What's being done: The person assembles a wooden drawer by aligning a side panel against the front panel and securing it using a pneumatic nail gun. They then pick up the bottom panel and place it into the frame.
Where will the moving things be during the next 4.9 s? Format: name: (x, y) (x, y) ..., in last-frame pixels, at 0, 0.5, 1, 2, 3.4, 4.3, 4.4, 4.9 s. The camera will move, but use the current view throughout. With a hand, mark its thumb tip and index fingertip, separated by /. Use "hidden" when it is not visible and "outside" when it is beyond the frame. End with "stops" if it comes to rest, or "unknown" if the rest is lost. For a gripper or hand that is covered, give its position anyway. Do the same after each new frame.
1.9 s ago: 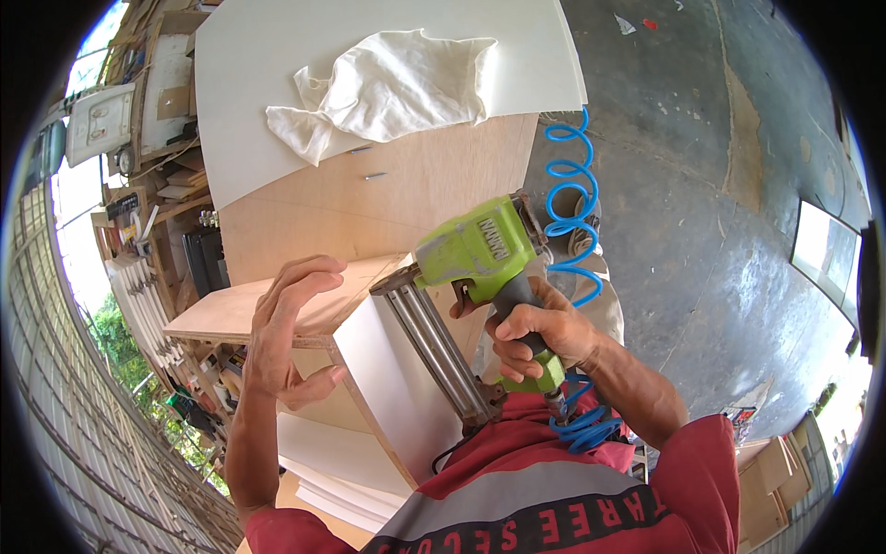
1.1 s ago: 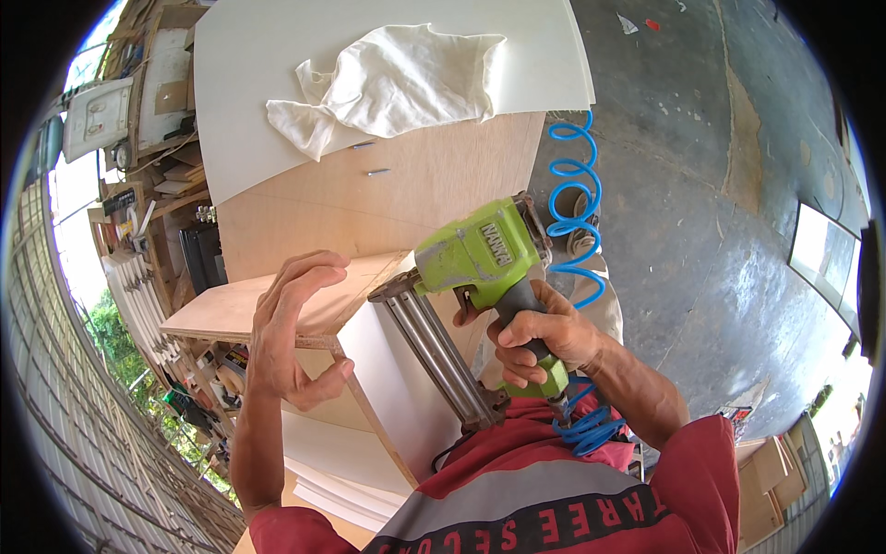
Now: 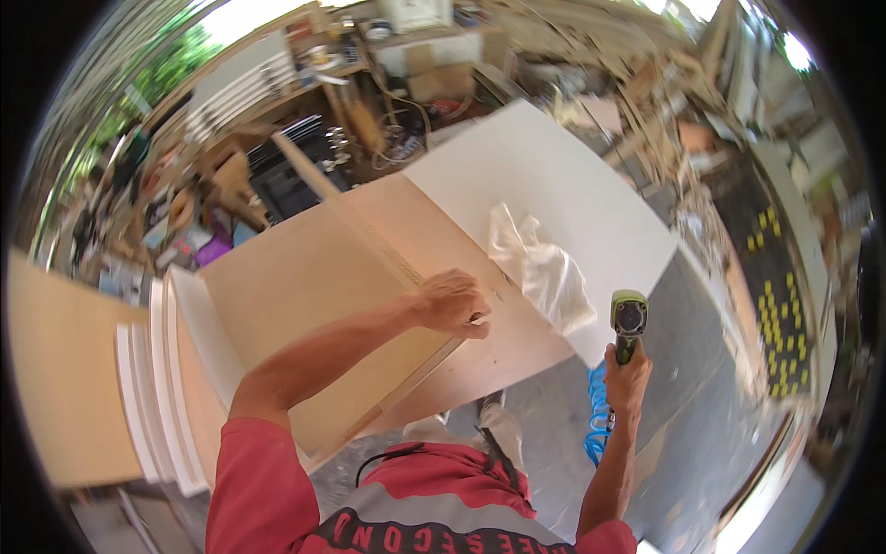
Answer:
green pneumatic nail gun: (627, 323) (589, 234) (585, 249) (593, 260) stops
wooden drawer frame with white lining: (318, 305) (305, 357) (305, 357) (310, 345) (314, 325) stops
white laminated plywood panel: (131, 404) (131, 404) (131, 404) (131, 404) (131, 404) (141, 388) (141, 390) (48, 328)
left hand: (479, 326)/(460, 315) (331, 324)/(320, 316) (291, 490)/(312, 491) (253, 451)/(255, 433) (169, 348)/(174, 348) (143, 413)/(138, 417) (139, 412)/(136, 418) (51, 397)/(44, 396)
right hand: (609, 346)/(617, 341) (587, 253)/(601, 243) (543, 219)/(562, 205) (423, 211)/(430, 199) (439, 424)/(436, 410) (522, 424)/(515, 418) (542, 442)/(533, 435) (601, 393)/(610, 376)

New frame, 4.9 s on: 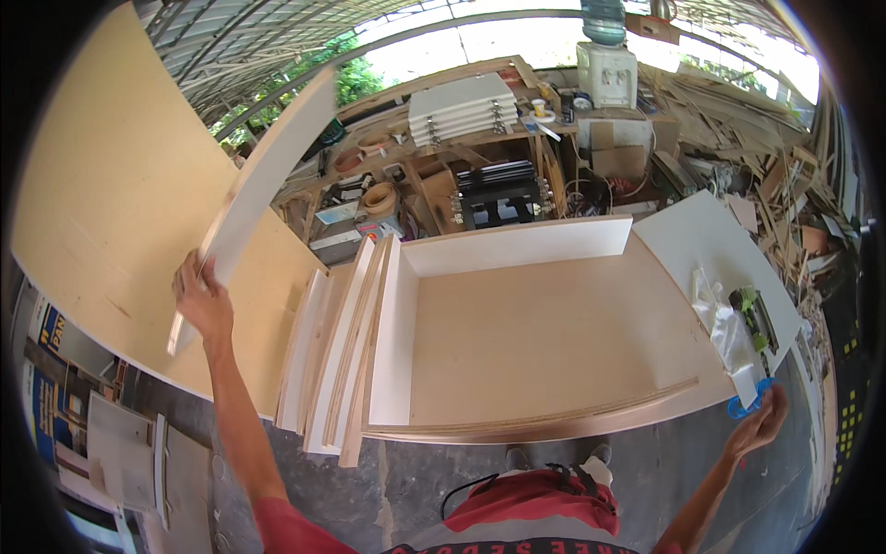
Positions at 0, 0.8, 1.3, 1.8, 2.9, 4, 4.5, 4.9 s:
white laminated plywood panel: (256, 194) (775, 254) (835, 265) (827, 276) (777, 232) (773, 269) (708, 297) (694, 304)
left hand: (209, 259)/(197, 252) (736, 180)/(731, 158) (739, 80)/(712, 33) (706, 127)/(697, 138) (722, 109)/(730, 106) (647, 101)/(639, 102) (675, 410)/(660, 378) (659, 409)/(658, 400)
right hand: (771, 398)/(775, 387) (830, 264)/(829, 239) (852, 319)/(844, 315) (843, 351)/(837, 334) (700, 397)/(710, 394) (736, 390)/(751, 353) (683, 389)/(695, 346) (674, 408)/(680, 354)

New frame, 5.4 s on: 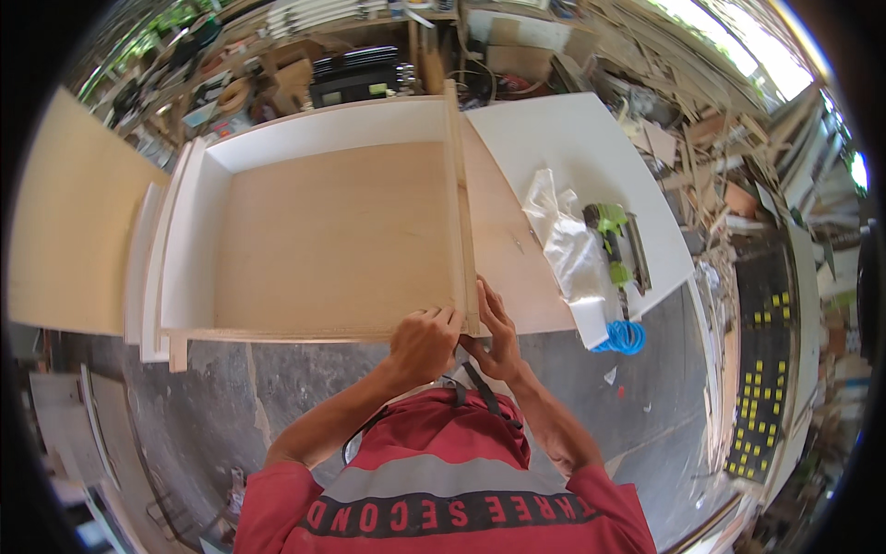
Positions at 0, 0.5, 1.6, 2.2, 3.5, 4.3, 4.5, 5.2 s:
green pneumatic nail gun: (613, 240) (613, 240) (613, 240) (613, 240) (614, 241) (676, 330) (633, 388) (529, 399)
wooden drawer frame with white lining: (321, 229) (313, 259) (380, 256) (376, 251) (373, 233) (393, 285) (426, 319) (440, 367)
left hand: (452, 342)/(455, 326) (458, 338)/(462, 324) (449, 331)/(454, 318) (449, 332)/(449, 320) (447, 333)/(458, 321) (447, 326)/(452, 313) (447, 322)/(455, 309) (445, 317)/(451, 303)
right hand: (462, 339)/(478, 281) (453, 337)/(463, 280) (445, 332)/(454, 276) (447, 334)/(453, 281) (585, 249)/(607, 235) (668, 340)/(660, 322) (629, 397)/(609, 370) (523, 399)/(497, 374)

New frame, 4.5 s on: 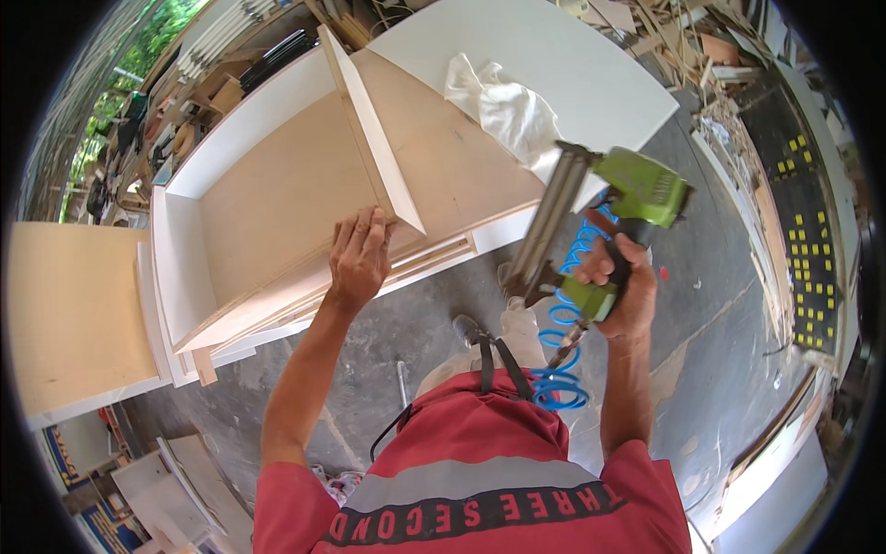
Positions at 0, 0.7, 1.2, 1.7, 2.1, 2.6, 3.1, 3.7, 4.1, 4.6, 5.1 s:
green pneumatic nail gun: (616, 219) (478, 274) (474, 269) (474, 266) (478, 261) stops
left hand: (386, 228)/(381, 208) (382, 222)/(379, 206) (384, 222)/(379, 208) (384, 222)/(380, 208) (381, 234)/(379, 212) (386, 226)/(371, 193) (391, 228)/(375, 163) (392, 227)/(379, 173) stops
right hand: (622, 238)/(589, 214) (487, 277)/(451, 260) (483, 275)/(446, 261) (484, 273)/(447, 259) (483, 271)/(451, 260) (489, 275)/(469, 270) (483, 272)/(468, 266) (481, 271)/(474, 274) (481, 272)/(478, 277) (478, 270)/(459, 264) (474, 270)/(462, 267)

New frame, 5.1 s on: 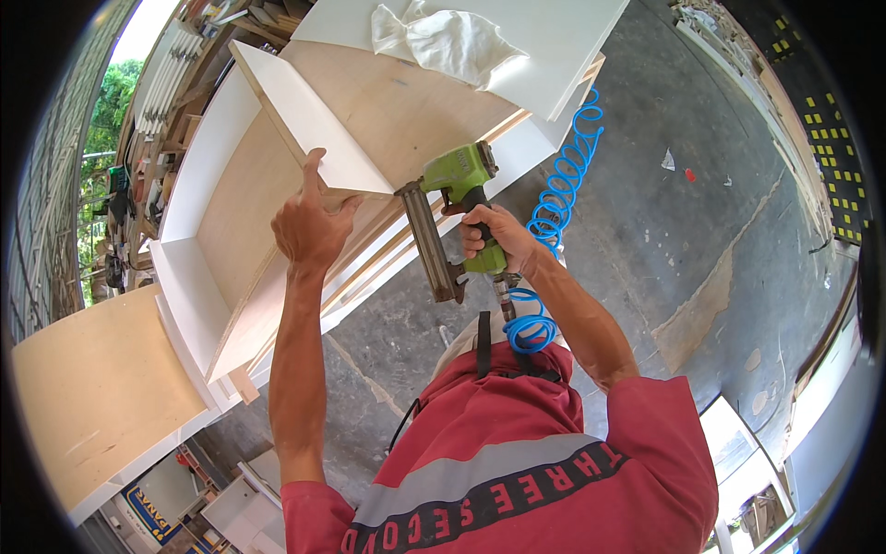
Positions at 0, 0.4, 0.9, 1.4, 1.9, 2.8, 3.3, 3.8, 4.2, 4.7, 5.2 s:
left hand: (356, 199)/(323, 149) (354, 199)/(319, 151) (358, 199)/(324, 149) (359, 198)/(323, 148) (359, 199)/(323, 148) (359, 197)/(323, 147) (357, 190)/(320, 141) (355, 190)/(319, 142) (352, 190)/(317, 141) (346, 186)/(317, 140) (343, 186)/(315, 139)

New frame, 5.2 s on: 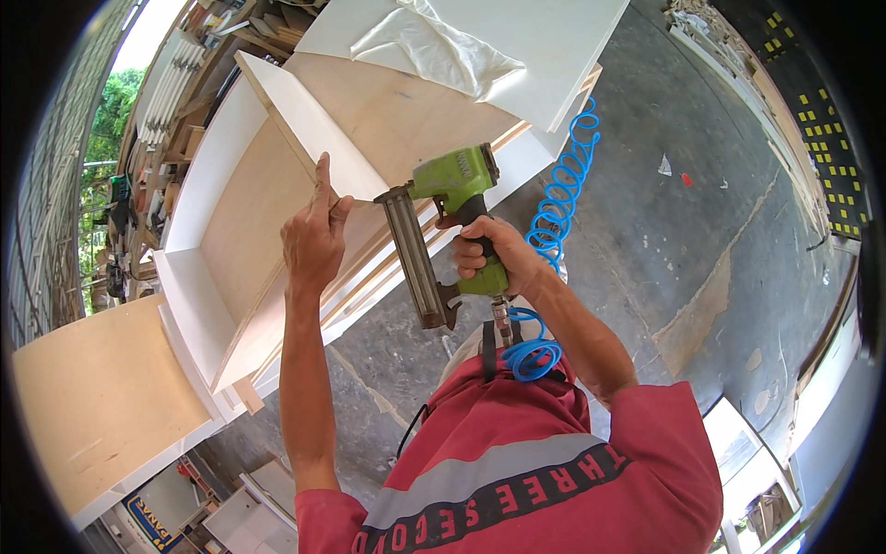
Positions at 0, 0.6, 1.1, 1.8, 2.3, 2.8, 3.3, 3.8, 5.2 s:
green pneumatic nail gun: (451, 212) (447, 208) (448, 208) (449, 206) (445, 206) (445, 210) (453, 201) (530, 52) (495, 60)
wooden drawer frame with white lining: (251, 223) (251, 224) (251, 223) (249, 223) (250, 224) (247, 223) (245, 226) (229, 226) (255, 238)
white laminated plywood panel: (310, 130) (311, 130) (311, 129) (307, 128) (307, 127) (305, 127) (303, 127) (302, 121) (354, 131)
left hand: (351, 198)/(323, 152) (342, 194)/(325, 154) (337, 191)/(324, 154) (352, 193)/(336, 159) (334, 189)/(335, 162) (334, 187)/(336, 164) (345, 196)/(338, 165) (376, 198)/(350, 165) (332, 291)/(306, 307)
right hand: (464, 232)/(439, 228) (465, 228)/(437, 224) (462, 227)/(438, 226) (469, 226)/(438, 221) (463, 227)/(430, 225) (459, 227)/(432, 226) (466, 220)/(440, 218) (535, 85)/(545, 73) (294, 76)/(292, 71)

